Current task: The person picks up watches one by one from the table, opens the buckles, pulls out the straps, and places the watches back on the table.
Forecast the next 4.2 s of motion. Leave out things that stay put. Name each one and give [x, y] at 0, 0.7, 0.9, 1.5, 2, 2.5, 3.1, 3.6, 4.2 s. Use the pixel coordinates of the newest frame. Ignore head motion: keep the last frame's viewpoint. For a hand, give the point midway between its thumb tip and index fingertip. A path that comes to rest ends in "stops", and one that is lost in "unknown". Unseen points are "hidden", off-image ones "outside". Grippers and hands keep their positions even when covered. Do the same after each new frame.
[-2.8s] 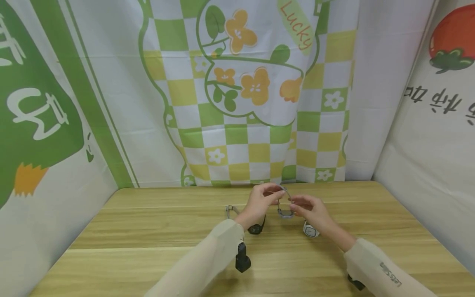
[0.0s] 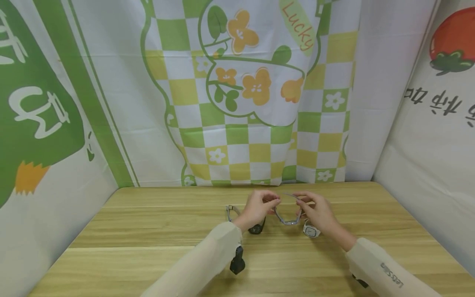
gray digital watch: [289, 220] [289, 227] [289, 228] [288, 227] [289, 226] [288, 226] [286, 225] [273, 217] [273, 217]
left hand: [273, 199] [273, 204] [273, 205] [273, 203] [274, 204] [273, 206] [274, 205] [287, 205] [297, 211]
right hand: [288, 197] [285, 204] [285, 204] [286, 203] [284, 203] [283, 205] [286, 204] [299, 205] [308, 212]

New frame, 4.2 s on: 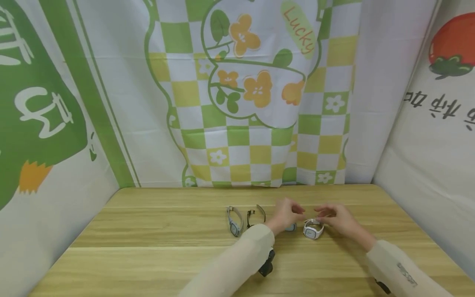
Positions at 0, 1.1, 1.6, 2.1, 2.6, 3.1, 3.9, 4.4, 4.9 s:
white digital watch: [313, 230] [313, 230] [312, 229] [311, 226] [312, 221] stops
left hand: [297, 213] [303, 220] [302, 219] [301, 216] [302, 212] [302, 210] [305, 210] stops

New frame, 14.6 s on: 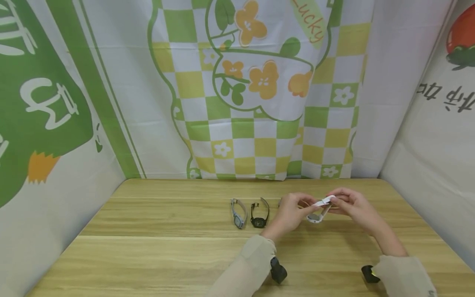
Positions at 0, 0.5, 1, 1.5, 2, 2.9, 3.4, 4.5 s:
right hand: [318, 198] [321, 196] [321, 193] [324, 187] stops

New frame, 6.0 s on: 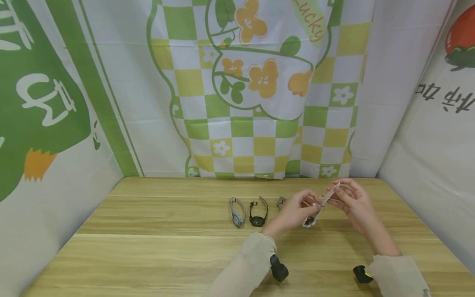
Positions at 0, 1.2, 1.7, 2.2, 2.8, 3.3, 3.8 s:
right hand: [326, 184] [324, 185] [324, 185] [323, 186] [319, 187] stops

